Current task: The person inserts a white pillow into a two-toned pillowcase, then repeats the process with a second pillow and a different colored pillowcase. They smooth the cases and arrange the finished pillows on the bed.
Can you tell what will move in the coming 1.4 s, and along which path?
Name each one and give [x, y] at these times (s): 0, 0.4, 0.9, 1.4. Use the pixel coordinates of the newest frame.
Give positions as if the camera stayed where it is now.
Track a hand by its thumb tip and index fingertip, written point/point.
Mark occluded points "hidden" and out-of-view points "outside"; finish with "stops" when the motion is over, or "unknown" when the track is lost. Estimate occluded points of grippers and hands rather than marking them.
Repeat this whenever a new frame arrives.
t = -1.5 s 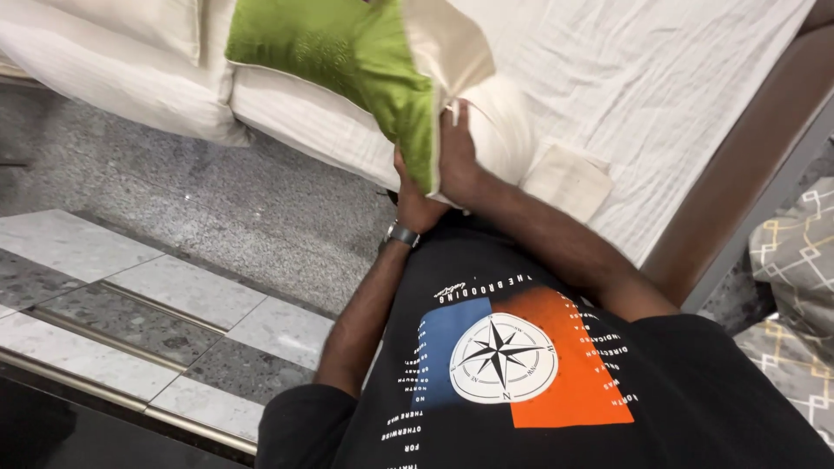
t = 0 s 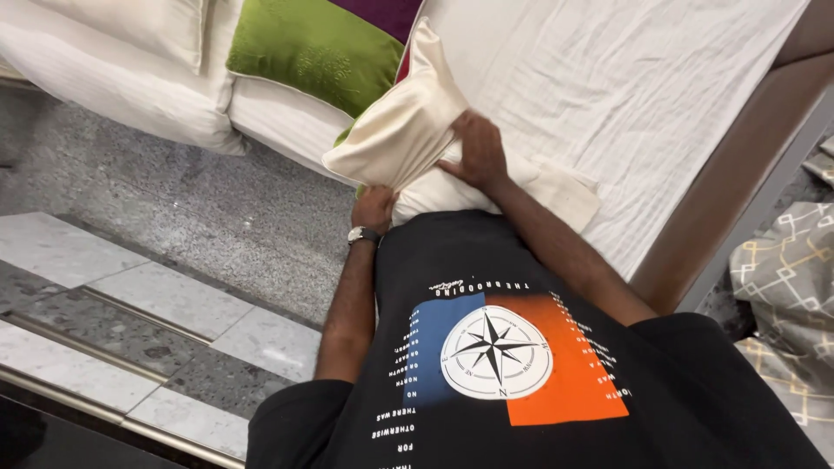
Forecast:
green and cream pillowcase: [401, 124] [408, 115] [417, 72] [414, 88]
white pillow: [443, 193] [449, 184] [430, 143] hidden
left hand: [396, 193]/[392, 195] [398, 184]/[395, 185] [407, 144]/[398, 123] [411, 154]/[416, 145]
right hand: [434, 162]/[455, 121] [454, 136]/[488, 133] [423, 158]/[445, 139] [431, 139]/[483, 80]

